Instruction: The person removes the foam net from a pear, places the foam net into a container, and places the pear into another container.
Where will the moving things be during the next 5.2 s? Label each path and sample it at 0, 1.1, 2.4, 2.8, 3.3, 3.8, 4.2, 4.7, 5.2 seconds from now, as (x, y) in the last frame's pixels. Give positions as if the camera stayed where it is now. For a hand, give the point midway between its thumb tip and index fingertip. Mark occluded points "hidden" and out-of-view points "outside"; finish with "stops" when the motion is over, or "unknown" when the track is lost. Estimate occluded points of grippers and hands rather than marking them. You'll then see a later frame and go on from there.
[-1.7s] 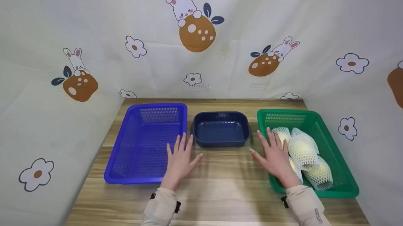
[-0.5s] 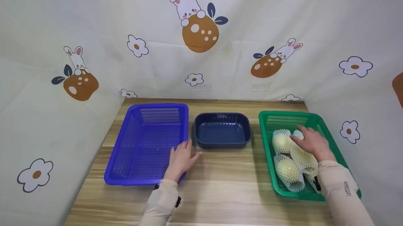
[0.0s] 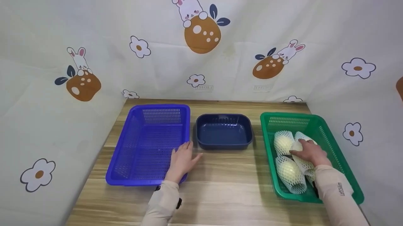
yellow pear: (302, 156) (302, 152) (226, 169) (227, 170) (227, 172) (227, 169) (229, 162) (228, 164) (227, 168)
white foam net: (304, 161) (304, 159) (223, 168) (224, 170) (225, 171) (226, 168) (227, 162) (227, 164) (226, 168)
right hand: (292, 147) (293, 150) (219, 171) (220, 173) (220, 174) (221, 172) (226, 166) (227, 165) (224, 171)

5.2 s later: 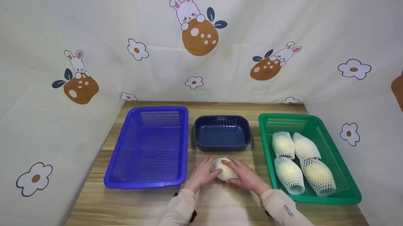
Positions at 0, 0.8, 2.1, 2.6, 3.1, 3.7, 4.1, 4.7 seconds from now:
yellow pear: (225, 169) (224, 173) (221, 175) stops
white foam net: (225, 169) (225, 173) (222, 175) (223, 175) stops
left hand: (216, 163) (218, 168) (209, 170) (215, 173) (219, 175) stops

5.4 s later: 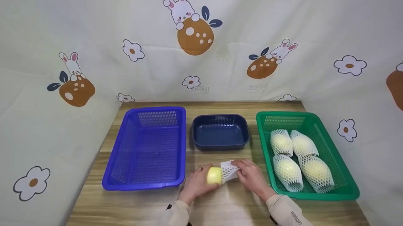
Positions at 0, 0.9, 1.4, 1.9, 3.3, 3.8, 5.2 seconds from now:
yellow pear: (213, 176) (191, 152) (173, 148) (171, 155) (171, 161) (170, 161) (146, 155)
white foam net: (230, 171) (229, 137) (227, 125) (227, 124) (229, 136) (225, 135) (229, 136)
left hand: (213, 176) (191, 154) (172, 149) (169, 157) (169, 162) (168, 163) (190, 155)
right hand: (233, 168) (235, 140) (232, 129) (231, 127) (222, 144) (224, 138) (278, 166)

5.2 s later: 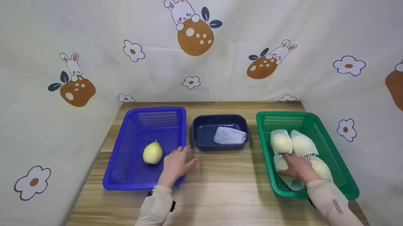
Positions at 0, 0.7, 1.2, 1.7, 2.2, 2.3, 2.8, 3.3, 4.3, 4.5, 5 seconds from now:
yellow pear: (286, 167) (284, 158) (257, 150) (229, 165) (223, 168) (222, 169) (220, 171) stops
white foam net: (287, 172) (283, 162) (254, 148) (226, 163) (220, 167) (221, 168) (219, 169) stops
left hand: (190, 155) (194, 155) (204, 155) (206, 161) (210, 167) (210, 167) (210, 167) (211, 167) (213, 167) (211, 166) (209, 168)
right hand: (278, 166) (279, 158) (251, 151) (225, 166) (220, 170) (220, 170) (218, 172) (220, 172) (223, 173) (224, 173) (220, 174)

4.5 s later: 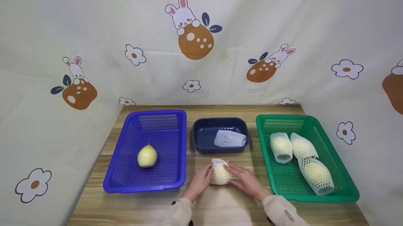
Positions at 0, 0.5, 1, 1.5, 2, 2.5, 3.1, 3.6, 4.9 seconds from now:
yellow pear: (220, 174) (221, 175) (222, 175) (221, 176) (221, 175) (220, 177) (219, 178) (216, 179) (182, 144)
white foam net: (220, 173) (221, 174) (222, 174) (223, 174) (224, 175) (222, 175) (224, 177) (227, 177) (232, 137)
left hand: (211, 168) (209, 171) (213, 172) (217, 175) (216, 176) (216, 176) (218, 179) (216, 180) (181, 145)
right hand: (224, 176) (220, 177) (222, 177) (224, 177) (226, 173) (221, 178) (225, 174) (229, 172) (237, 135)

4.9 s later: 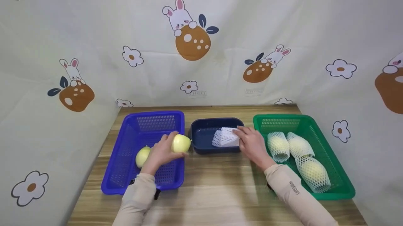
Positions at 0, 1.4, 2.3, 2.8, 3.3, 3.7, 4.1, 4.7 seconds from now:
yellow pear: (181, 144) (169, 159) (168, 166) (163, 169) (157, 171) (152, 173) stops
white foam net: (230, 136) (223, 130) (219, 142) (221, 143) (220, 143) (225, 142) stops
left hand: (179, 145) (168, 159) (166, 165) (167, 166) (177, 154) (187, 152) (191, 155) (191, 162)
right hand: (235, 135) (231, 127) (225, 140) (223, 147) (224, 144) (233, 136) (259, 140) (275, 153)

